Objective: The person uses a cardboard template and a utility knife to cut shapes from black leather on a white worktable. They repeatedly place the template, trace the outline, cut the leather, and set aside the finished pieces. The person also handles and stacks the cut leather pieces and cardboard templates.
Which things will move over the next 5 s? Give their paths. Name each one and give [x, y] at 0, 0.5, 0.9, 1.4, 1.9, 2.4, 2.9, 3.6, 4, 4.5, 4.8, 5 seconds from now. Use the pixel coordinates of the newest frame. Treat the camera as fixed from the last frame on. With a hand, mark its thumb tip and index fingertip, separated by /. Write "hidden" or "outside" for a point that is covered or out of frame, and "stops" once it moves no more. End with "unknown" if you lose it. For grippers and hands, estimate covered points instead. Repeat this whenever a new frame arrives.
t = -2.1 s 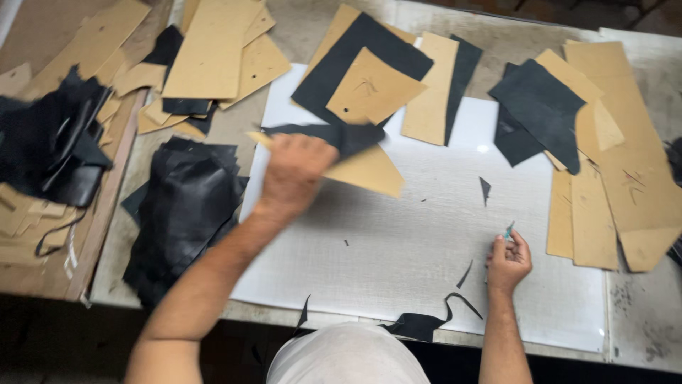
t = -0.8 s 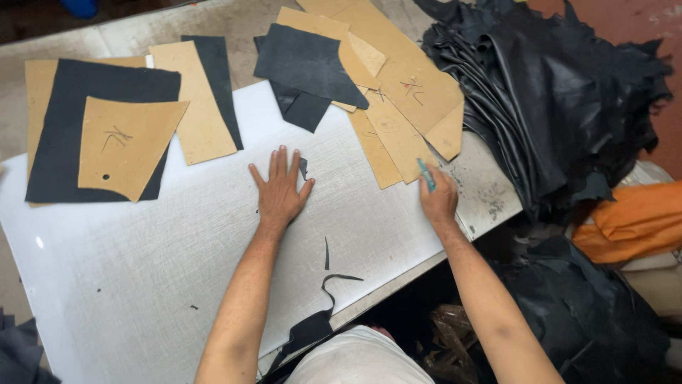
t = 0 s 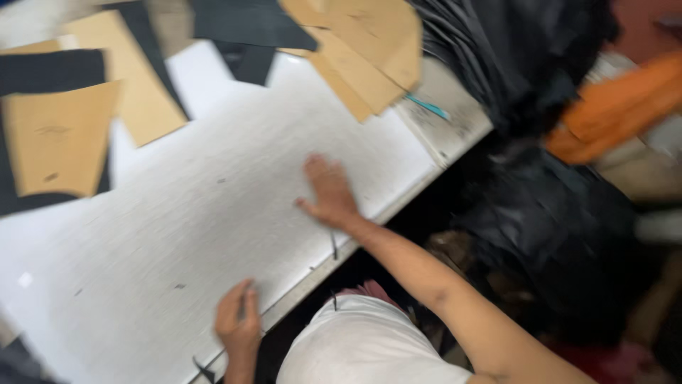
ragged black leather hide: hidden hidden hidden [575, 243] [278, 193] [219, 205] [311, 294] [240, 204] [244, 205] [245, 202] [277, 151] [223, 83]
right hand: [299, 201]/[310, 162] [454, 267]/[453, 257] [544, 281]/[566, 265] [602, 257]/[605, 247] [301, 308]/[284, 304] [319, 270]/[308, 265] [354, 271]/[347, 269] [368, 178]/[363, 169] [344, 196]/[339, 189] [299, 258]/[293, 266] [301, 243]/[275, 227] [297, 196]/[278, 176]

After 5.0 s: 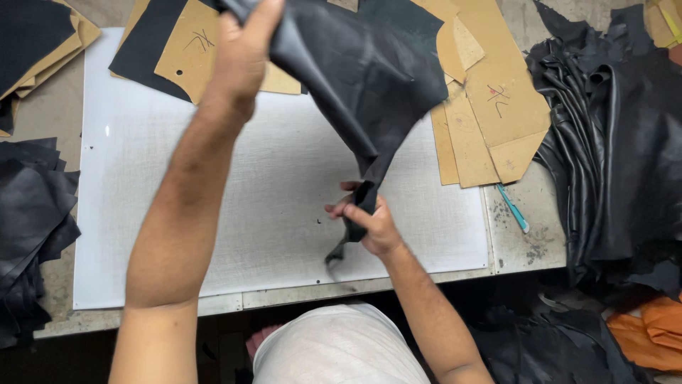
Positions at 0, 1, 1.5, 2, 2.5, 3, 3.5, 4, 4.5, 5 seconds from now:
teal utility knife: [513, 209] [513, 209] [513, 209] [513, 209] [504, 197] [510, 207] [444, 204] [447, 75] [458, 50] [453, 87]
ragged black leather hide: [357, 80] [279, 168] [284, 185] stops
curved dark leather piece with cardboard templates: [410, 27] [410, 27] [410, 27] [410, 27] [410, 27] [410, 27] [410, 27] [391, 7] outside [400, 21]
left hand: [275, 8]/[280, 21] [204, 195]/[190, 183] [232, 232]/[190, 208] [316, 196]/[282, 171] [330, 210]/[298, 172] [264, 194]/[223, 169] [261, 195]/[225, 171] stops
right hand: [351, 210]/[345, 183] [393, 241]/[399, 232] [382, 250]/[389, 250] [382, 254]/[386, 264] [494, 210]/[499, 200] [505, 215]/[510, 205] [440, 183]/[436, 174] [431, 70]/[468, 55] [445, 22]/[446, 34] [433, 67]/[441, 73]

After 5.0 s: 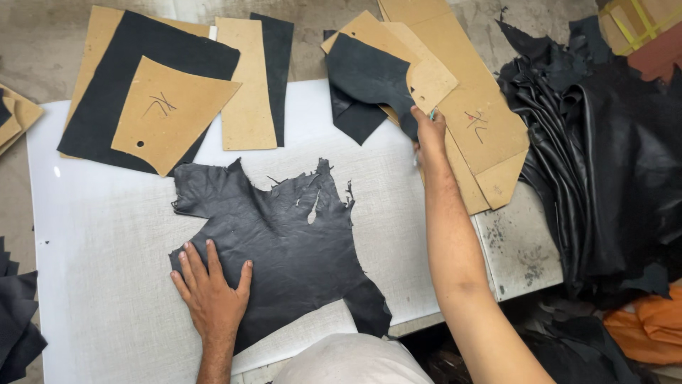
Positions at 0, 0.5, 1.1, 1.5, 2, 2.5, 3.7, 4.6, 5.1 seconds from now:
teal utility knife: [432, 119] [383, 148] [409, 230] [403, 245] [402, 244] [403, 241] stops
tapered XL cardboard template with hole: [167, 112] [167, 112] [167, 112] [167, 112] [167, 112] [167, 112] [146, 139] [151, 153] [148, 153]
curved dark leather piece with cardboard templates: [375, 75] [332, 86] [350, 135] stops
rectangular black leather panel with cardboard backing: [128, 80] [128, 80] [128, 80] [128, 80] [128, 80] [128, 80] [78, 199] outside outside
left hand: [249, 265]/[208, 244] [250, 264]/[208, 242] [246, 264]/[212, 245] [210, 307]/[191, 313] [189, 289]/[175, 284] [148, 313]/[109, 301] [56, 141]/[45, 137] [162, 197]/[113, 162] [156, 196]/[77, 154]
right hand: [410, 104]/[418, 108] [373, 118]/[381, 116] [395, 213]/[389, 213] [393, 228]/[389, 222] [393, 227]/[390, 222] [395, 226]/[393, 219] [406, 220]/[405, 216] stops

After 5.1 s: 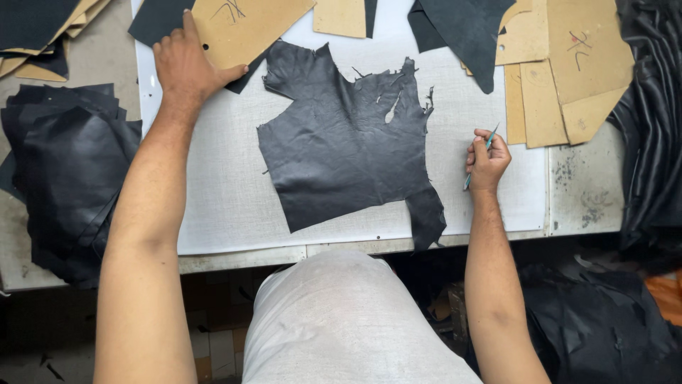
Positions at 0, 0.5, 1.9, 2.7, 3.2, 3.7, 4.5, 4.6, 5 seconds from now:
teal utility knife: [482, 155] [430, 177] [387, 160] [372, 218] [377, 215] [447, 178] [387, 216] [385, 216] [432, 197]
tapered XL cardboard template with hole: [240, 23] [356, 150] [312, 167] [314, 163] [316, 156] [319, 150] [330, 165] [319, 163] [297, 176]
left hand: [248, 66]/[185, 5] [296, 152]/[311, 105] [318, 210]/[292, 183] [309, 186]/[278, 148] [306, 180]/[279, 145] [345, 171]/[321, 133] [362, 185]/[336, 136] [350, 182]/[317, 134] [276, 178]/[271, 173]
right hand: [477, 136]/[475, 133] [443, 146]/[416, 144] [363, 162]/[361, 150] [361, 220]/[363, 191] [368, 212]/[366, 182] [422, 181]/[436, 180] [373, 216]/[376, 192] [373, 217]/[376, 191] [413, 190]/[417, 176]

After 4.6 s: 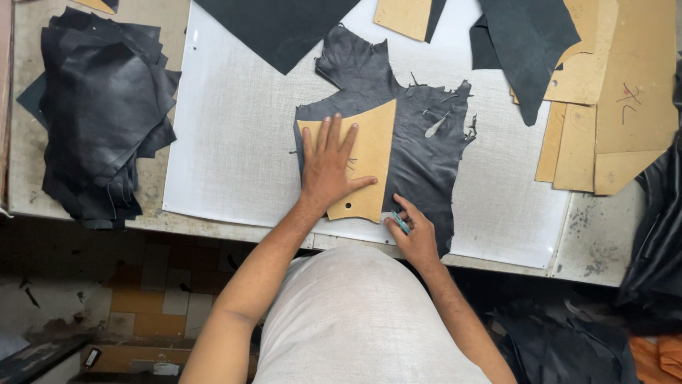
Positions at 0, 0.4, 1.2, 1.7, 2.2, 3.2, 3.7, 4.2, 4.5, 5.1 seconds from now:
teal utility knife: [400, 223] [451, 215] [426, 215] [407, 220] [414, 221] [419, 221] [407, 182] [319, 166] [325, 127] [317, 117]
tapered XL cardboard template with hole: [352, 158] [326, 168] [353, 176] [349, 175] [354, 174] [357, 171] [350, 164] [371, 160] [371, 174] [359, 171]
left hand: [375, 183]/[354, 127] [303, 162]/[298, 155] [367, 218]/[360, 171] [316, 220]/[314, 207] [303, 220]/[303, 208] [312, 221]/[314, 217] [362, 211]/[361, 189] [388, 212]/[371, 186] [386, 210]/[365, 175] [385, 210]/[365, 172]
right hand: [388, 222]/[396, 197] [433, 204]/[441, 191] [413, 211]/[420, 199] [393, 216]/[398, 203] [399, 214]/[404, 202] [404, 214]/[407, 206] [404, 184]/[399, 169] [316, 210]/[301, 214] [334, 174]/[313, 178] [325, 120]/[314, 112]

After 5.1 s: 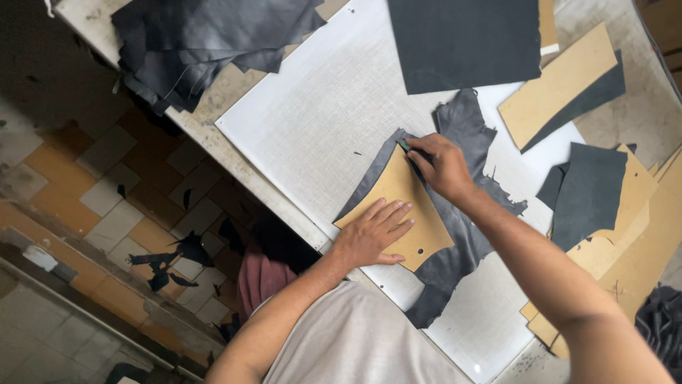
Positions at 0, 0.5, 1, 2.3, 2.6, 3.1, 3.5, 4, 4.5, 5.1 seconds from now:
teal utility knife: [407, 146] [459, 235] [448, 258] [409, 279] [424, 264] [424, 278] [424, 275] [422, 275] [424, 274] [429, 277]
tapered XL cardboard template with hole: [400, 211] [383, 208] [378, 202] outside outside stops
rectangular black leather panel with cardboard backing: [467, 43] [467, 43] [467, 43] [467, 43] [467, 43] [521, 20] outside [520, 19] [532, 51] [504, 31]
tapered black leather cutout: hidden hidden hidden [390, 218] [387, 213] [395, 223] [395, 222] [392, 223] [391, 221] [403, 222]
left hand: [404, 260]/[412, 218] [401, 259]/[410, 219] [399, 253]/[430, 225] outside outside [484, 115]/[514, 80] [459, 84]/[490, 8] outside [472, 94]/[501, 83] [415, 119]/[439, 102]
right hand: [412, 154]/[408, 141] [452, 241]/[451, 224] [447, 259]/[455, 253] [402, 267]/[409, 262] [409, 247]/[423, 251] [418, 257]/[433, 256] [419, 255]/[432, 254] [421, 257]/[432, 255] stops

